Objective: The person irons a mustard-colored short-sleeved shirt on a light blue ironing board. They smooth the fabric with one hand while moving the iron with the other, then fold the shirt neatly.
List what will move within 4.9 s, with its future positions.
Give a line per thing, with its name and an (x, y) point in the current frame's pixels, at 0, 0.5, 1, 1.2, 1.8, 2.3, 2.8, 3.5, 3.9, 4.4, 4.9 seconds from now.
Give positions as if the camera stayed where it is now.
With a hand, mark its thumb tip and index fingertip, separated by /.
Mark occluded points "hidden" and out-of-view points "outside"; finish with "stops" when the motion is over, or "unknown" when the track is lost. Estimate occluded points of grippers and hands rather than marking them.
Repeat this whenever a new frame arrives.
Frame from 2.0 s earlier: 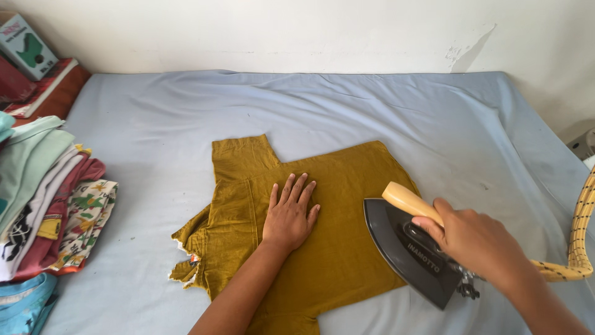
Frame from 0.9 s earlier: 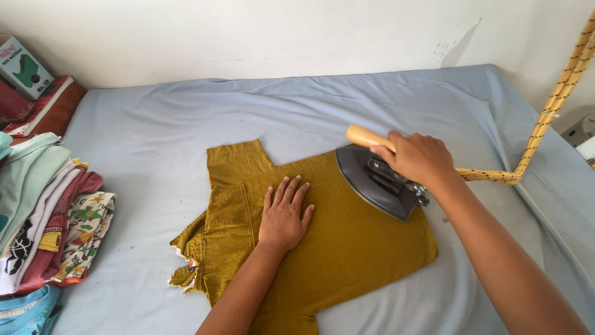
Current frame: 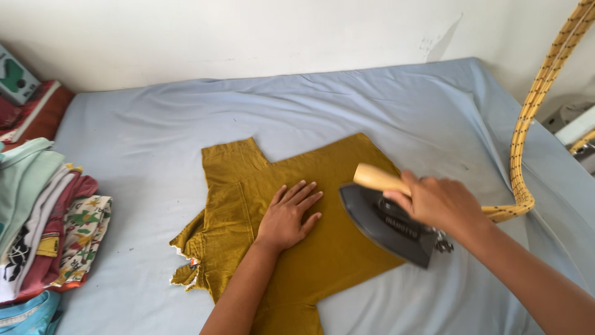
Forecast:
black steam iron with wooden handle: (392, 217) (397, 218) (391, 210) (382, 176) (372, 214) (357, 169) (349, 211) (297, 206) (261, 172) (241, 177) (255, 187)
left hand: (318, 215)/(319, 191) (312, 212)/(315, 193) (311, 210)/(310, 188) (310, 209)/(310, 188) (301, 194)/(288, 182) (302, 194)/(288, 179) (253, 197)/(243, 179) (217, 212)/(195, 185) (212, 212)/(208, 196) (213, 214)/(208, 199) (205, 213)/(207, 206)
right hand: (389, 194)/(412, 185) (395, 200)/(413, 192) (391, 187)/(418, 182) (382, 146)/(406, 154) (364, 193)/(389, 185) (349, 139)/(370, 139) (335, 190)/(358, 178) (283, 183)/(305, 170) (242, 142)/(269, 141) (221, 146)/(247, 143) (235, 155)/(258, 150)

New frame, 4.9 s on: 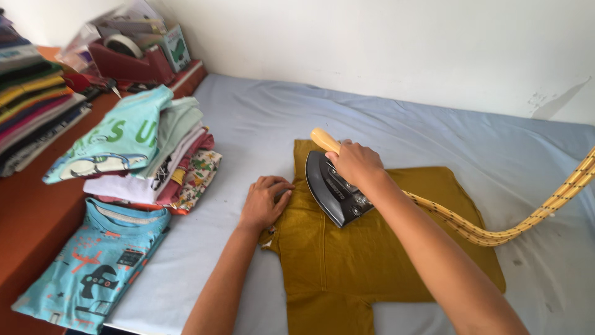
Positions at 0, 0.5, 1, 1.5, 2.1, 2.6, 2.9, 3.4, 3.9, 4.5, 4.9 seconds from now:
black steam iron with wooden handle: (335, 184) (369, 273) (381, 285) (456, 221) (426, 221) (398, 214) (362, 208) (351, 200) (356, 289) (405, 280) (501, 264)
left hand: (289, 193)/(291, 188) (292, 201)/(302, 196) (290, 199)/(298, 194) (292, 202)/(308, 188) (306, 209)/(307, 197) (306, 207)/(303, 192) (306, 207)/(302, 193) (297, 197)/(293, 188) (298, 200)/(301, 195) (302, 212)/(299, 195) (304, 209)/(312, 198)
right hand: (327, 152)/(346, 154) (367, 266)/(389, 248) (372, 269)/(396, 254) (460, 185)/(489, 201) (425, 192)/(448, 196) (395, 189)/(414, 190) (358, 180)/(380, 181) (344, 167)/(365, 172) (350, 278)/(365, 260) (400, 252)/(427, 248) (511, 235)/(545, 253)

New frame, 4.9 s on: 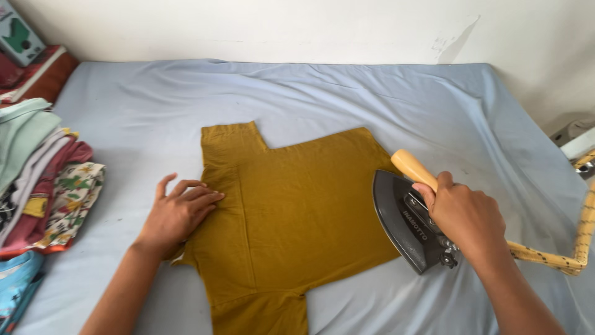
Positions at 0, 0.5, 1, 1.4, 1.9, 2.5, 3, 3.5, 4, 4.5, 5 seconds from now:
black steam iron with wooden handle: (413, 216) (396, 195) (374, 177) (356, 156) (313, 178) (282, 194) (282, 187) (305, 114) (311, 113) (375, 149) (443, 191)
left hand: (214, 207)/(221, 192) (232, 192)/(234, 171) (234, 192)/(233, 172) (233, 191)/(232, 170) (235, 189)/(231, 164) (214, 173)/(211, 161) (214, 175)/(210, 163) (215, 174)/(212, 162) (216, 175)/(215, 164) (219, 177)/(219, 164) (217, 180)/(217, 169)
right hand: (417, 187)/(447, 197) (402, 165)/(429, 172) (374, 157)/(398, 149) (355, 131)/(376, 127) (302, 159)/(328, 144) (270, 182)/(296, 165) (267, 169)/(290, 151) (295, 93)/(317, 82) (297, 94)/(317, 88) (376, 121)/(398, 122) (448, 165)/(477, 172)

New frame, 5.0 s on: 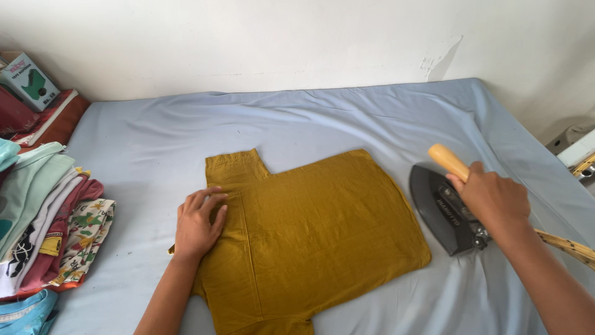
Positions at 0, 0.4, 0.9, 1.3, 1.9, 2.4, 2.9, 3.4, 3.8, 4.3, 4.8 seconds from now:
black steam iron with wooden handle: (446, 205) (473, 191) (473, 191) (473, 191) (473, 191) (473, 191) (463, 193) (419, 208) (399, 200) (360, 204) (313, 211)
mustard short-sleeved shirt: (296, 241) (296, 241) (301, 227) (302, 245) (305, 253) stops
left hand: (224, 208)/(223, 198) (213, 172)/(181, 156) (234, 158)/(231, 160) (236, 254)/(244, 234) (269, 258)/(261, 232) (272, 262)/(263, 221) (243, 246)/(234, 208) (222, 218)/(209, 218) (223, 219)/(209, 222) (218, 217)/(211, 221) (217, 219)/(209, 224)
right hand: (448, 178)/(478, 183) (374, 180)/(373, 161) (358, 153)/(358, 150) (383, 178)/(381, 172) (363, 211)/(360, 186) (370, 224)/(368, 186) (470, 170)/(497, 169) (433, 189)/(443, 174) (408, 182)/(413, 167) (363, 187)/(367, 168) (312, 193)/(319, 179)

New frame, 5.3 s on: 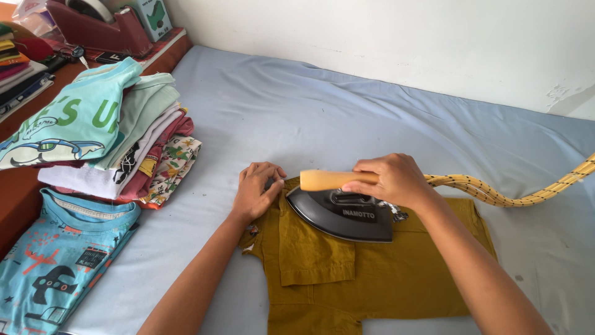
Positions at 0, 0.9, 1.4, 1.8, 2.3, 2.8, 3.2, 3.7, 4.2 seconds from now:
black steam iron with wooden handle: (343, 208) (347, 258) (332, 222) (342, 279) (327, 218) (339, 280) (323, 219) (327, 283) (349, 217)
left hand: (280, 184)/(276, 186) (289, 193)/(280, 191) (282, 184)/(275, 185) (281, 181)/(277, 183) (279, 180)/(275, 183) (279, 180)/(274, 184) (279, 180)/(274, 182) (287, 186)/(276, 188) (286, 189)/(277, 189)
right hand: (344, 189)/(360, 180) (352, 251)/(371, 237) (326, 196)/(351, 196) (342, 265)/(366, 252) (327, 185)/(354, 191) (340, 255)/(368, 247) (323, 185)/(349, 191) (328, 256)/(357, 248) (349, 183)/(372, 193)

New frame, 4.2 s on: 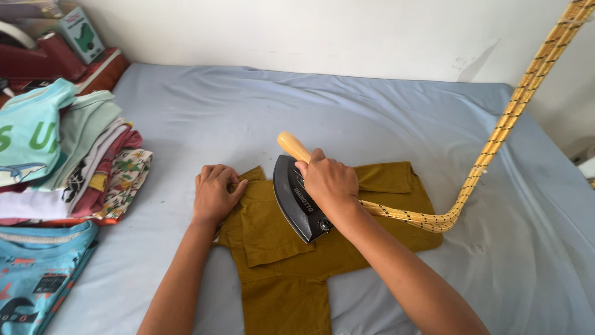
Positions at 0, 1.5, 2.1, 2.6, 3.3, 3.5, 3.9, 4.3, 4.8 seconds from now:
black steam iron with wooden handle: (301, 192) (460, 203) (490, 201) (490, 201) (490, 201) (490, 201) (490, 201) (490, 201) (459, 200)
left hand: (244, 183)/(235, 184) (243, 183)/(236, 182) (284, 267)/(277, 247) (268, 274)/(268, 260) (252, 192)/(238, 173) (250, 195)/(246, 174) (261, 206)/(256, 179) (259, 181)/(254, 172) (271, 186)/(265, 179)
right hand: (298, 164)/(320, 168) (468, 174)/(494, 188) (394, 188)/(388, 170) (408, 196)/(400, 186) (305, 204)/(297, 174) (305, 206)/(297, 171) (344, 207)/(335, 174) (482, 161)/(507, 144) (468, 185)/(484, 177)

